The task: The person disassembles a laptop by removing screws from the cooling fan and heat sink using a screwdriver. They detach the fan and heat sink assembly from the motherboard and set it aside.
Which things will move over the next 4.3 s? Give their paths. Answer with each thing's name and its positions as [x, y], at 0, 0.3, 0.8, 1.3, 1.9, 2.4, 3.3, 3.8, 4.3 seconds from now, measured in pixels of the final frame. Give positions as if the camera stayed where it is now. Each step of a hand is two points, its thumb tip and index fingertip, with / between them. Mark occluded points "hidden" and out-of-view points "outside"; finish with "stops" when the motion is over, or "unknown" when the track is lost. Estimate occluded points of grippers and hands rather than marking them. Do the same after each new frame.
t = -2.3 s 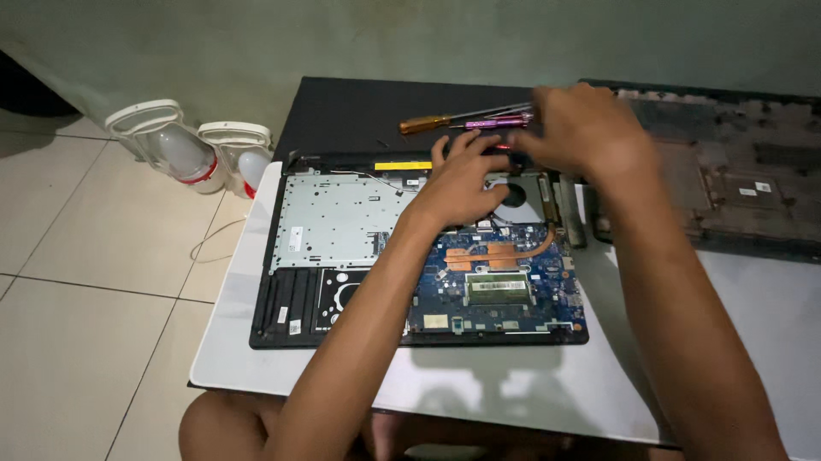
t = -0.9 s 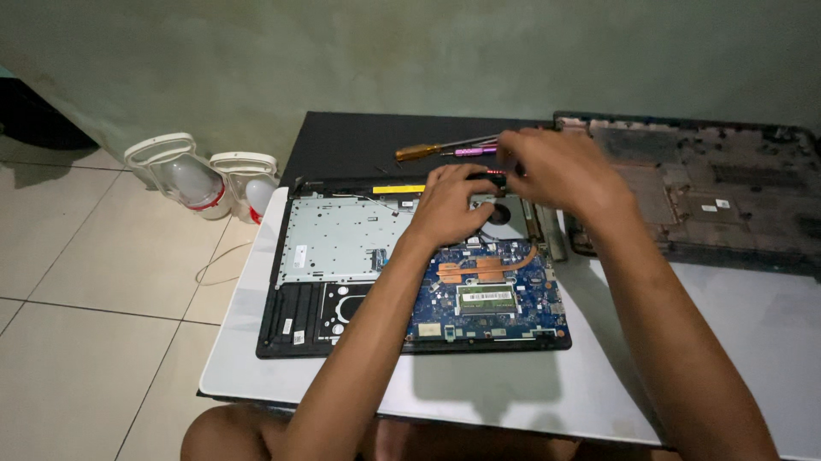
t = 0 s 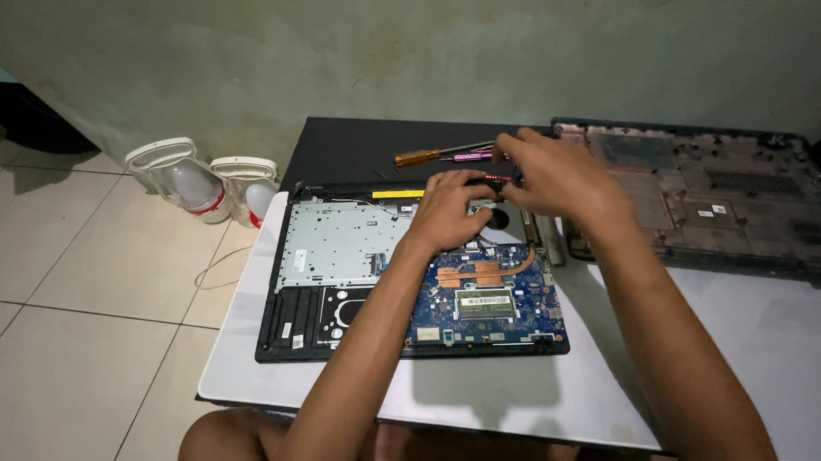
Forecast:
blue and black screwdriver: [517, 173] [515, 167] [515, 165] [512, 161] [508, 156] [499, 160] [524, 149] [510, 181] [545, 156]
left hand: [489, 213]/[494, 203] [488, 213]/[495, 203] [483, 195]/[494, 181] [491, 203]/[494, 202] [496, 206]/[498, 200] [497, 201]/[497, 188] [443, 166]/[452, 168] [441, 187]/[433, 209] [505, 233]/[498, 206]
right hand: [503, 185]/[492, 149] [501, 177]/[496, 153] [499, 173]/[492, 147] [494, 157]/[510, 143] [487, 167]/[501, 156] [502, 177]/[492, 158] [513, 171]/[518, 170] [495, 198]/[500, 208] [525, 172]/[542, 176]

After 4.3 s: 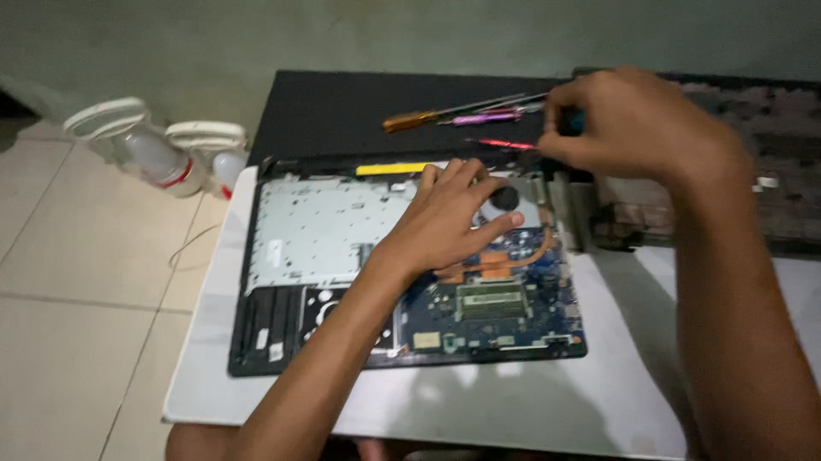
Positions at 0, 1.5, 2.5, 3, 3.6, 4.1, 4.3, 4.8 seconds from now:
silver laptop cooling fan: [507, 201] [507, 196] [507, 196] [459, 138] [336, 103] [317, 113] stops
blue and black screwdriver: [571, 122] [587, 114] [583, 116] [595, 103] [576, 115] [559, 125] [565, 129] [556, 117]
left hand: [519, 219]/[509, 183] [521, 226]/[502, 181] [515, 231]/[501, 178] [467, 152]/[449, 132] [359, 105]/[317, 119] [450, 163]/[443, 150] [456, 187]/[473, 178] [399, 170]/[415, 146]
right hand: [545, 144]/[565, 147] [564, 133]/[581, 139] [562, 135]/[581, 141] [567, 118]/[578, 110] [558, 133]/[566, 140] [541, 138]/[551, 155] [542, 142]/[545, 154] [548, 126]/[550, 106]

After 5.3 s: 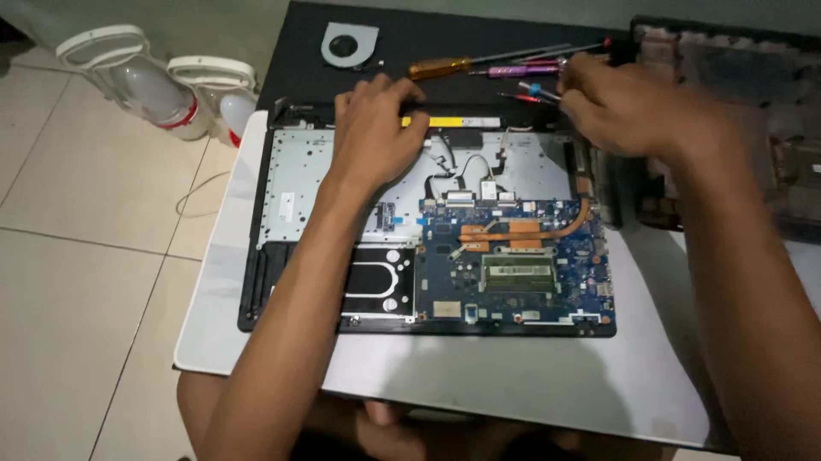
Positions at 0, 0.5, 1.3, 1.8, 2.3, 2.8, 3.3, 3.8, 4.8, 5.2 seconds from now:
blue and black screwdriver: [552, 96] [508, 137] [504, 128] [490, 130] [505, 137] [503, 135] [503, 131] [516, 112] [548, 96] [535, 103]
left hand: [422, 113]/[423, 101] [341, 76]/[350, 86] [334, 77]/[340, 83] [456, 187]/[460, 179] [472, 173]/[481, 177] [457, 179]/[466, 176] [476, 182]/[479, 182] [419, 129]/[436, 124] [354, 132]/[374, 121] [272, 127]/[301, 116]
right hand: [564, 101]/[569, 98] [477, 157]/[494, 99] [478, 151]/[507, 92] [499, 147]/[492, 102] [506, 159]/[491, 118] [505, 152]/[492, 117] [507, 148]/[496, 119] [522, 126]/[519, 109] [534, 100]/[533, 90] [530, 109]/[527, 100]

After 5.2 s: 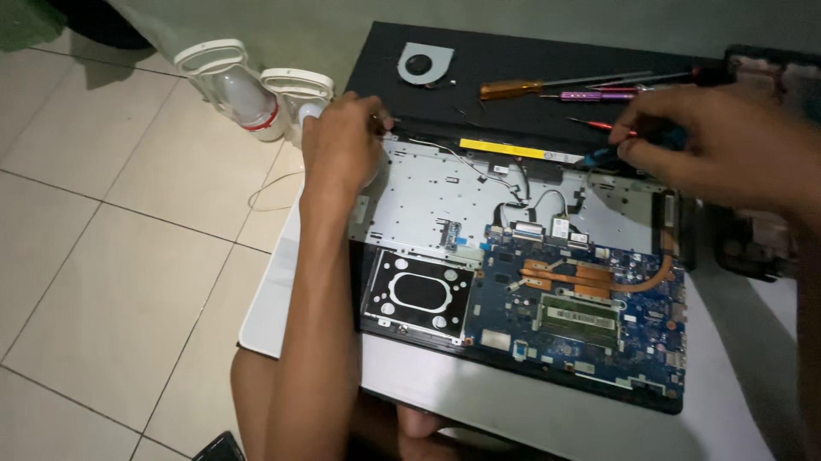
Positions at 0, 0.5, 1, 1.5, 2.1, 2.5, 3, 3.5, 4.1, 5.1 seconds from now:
blue and black screwdriver: [629, 147] [590, 192] [587, 193] [597, 189] [598, 186] [597, 179] [603, 191] [611, 191] [602, 190] [625, 201]
left hand: [361, 135]/[389, 128] [385, 138]/[414, 131] [433, 143]/[437, 138] [481, 176]/[485, 175] [474, 170]/[478, 170] [499, 186]/[526, 180] [482, 169]/[488, 155] [472, 162]/[477, 154] [479, 158]/[477, 154] [449, 133]/[454, 116]
right hand: [622, 153]/[619, 142] [600, 203]/[584, 183] [594, 202]/[588, 183] [601, 202]/[591, 182] [606, 200]/[604, 171] [598, 196]/[599, 181] [614, 209]/[613, 203] [609, 209]/[608, 207] [608, 211]/[609, 202] [637, 165]/[634, 135]

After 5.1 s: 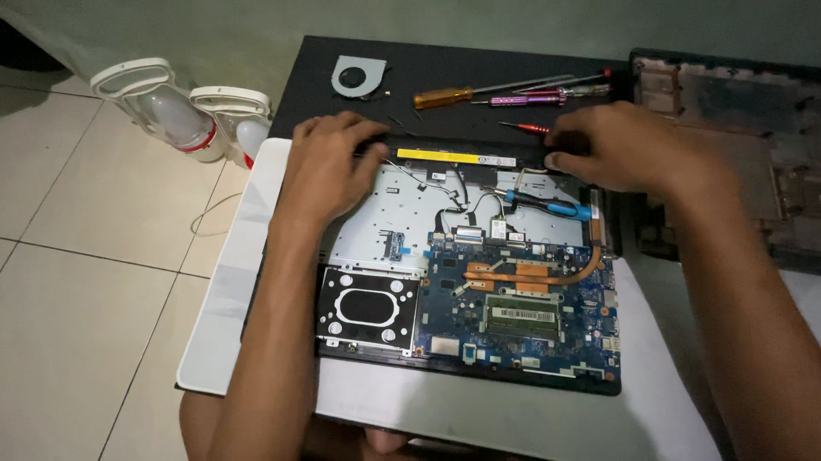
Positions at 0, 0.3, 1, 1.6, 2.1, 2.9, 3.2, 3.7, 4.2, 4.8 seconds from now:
blue and black screwdriver: [552, 206] [552, 206] [552, 206] [552, 206] [552, 206] [512, 201] [537, 141] [516, 164] [523, 162] [538, 136]
left hand: [382, 146]/[387, 129] [386, 144]/[397, 130] [385, 144]/[396, 131] [368, 143]/[377, 137] [344, 126]/[354, 117] [433, 170]/[442, 154] [429, 162]/[436, 137] [418, 148]/[430, 136] [423, 156]/[416, 134] [422, 152]/[417, 134]
right hand: [560, 165]/[557, 138] [549, 163]/[542, 133] [520, 168]/[538, 168] [523, 148]/[545, 134] [495, 121]/[521, 139] [531, 226]/[539, 212] [553, 144]/[550, 136] [518, 175]/[510, 150] [515, 178]/[514, 157] [516, 148]/[523, 133]

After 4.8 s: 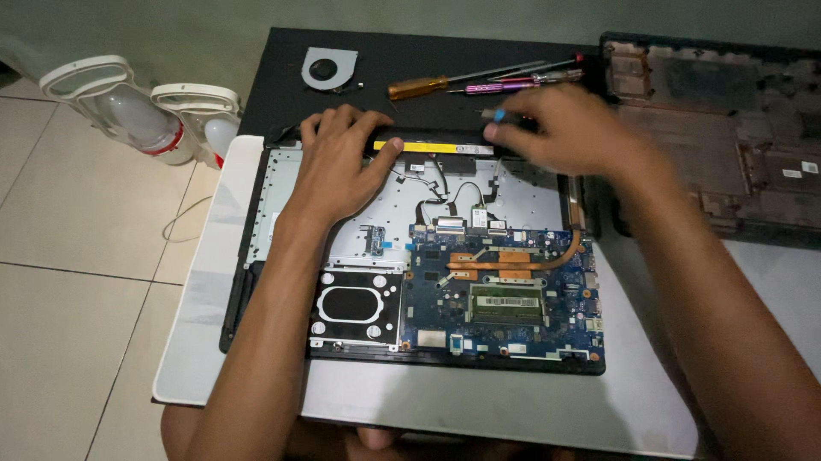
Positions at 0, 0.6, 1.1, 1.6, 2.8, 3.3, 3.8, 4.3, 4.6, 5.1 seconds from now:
blue and black screwdriver: [513, 119] [565, 111] [514, 136] [475, 143] [441, 254] [429, 266] [421, 297] [399, 333] [399, 329] [400, 341]
left hand: [398, 142]/[392, 124] [399, 145]/[390, 126] [399, 145]/[390, 123] [400, 143]/[391, 122] [318, 130]/[328, 125] [347, 147]/[346, 143] [366, 165]/[357, 147] [402, 171]/[389, 131] stops
right hand: [493, 135]/[499, 119] [543, 127]/[547, 94] [500, 143]/[507, 111] [492, 160]/[486, 106] [449, 259]/[439, 242] [446, 266]/[438, 248] [440, 292]/[445, 276] [433, 322]/[436, 321] [432, 321]/[431, 316] [434, 345]/[432, 328]

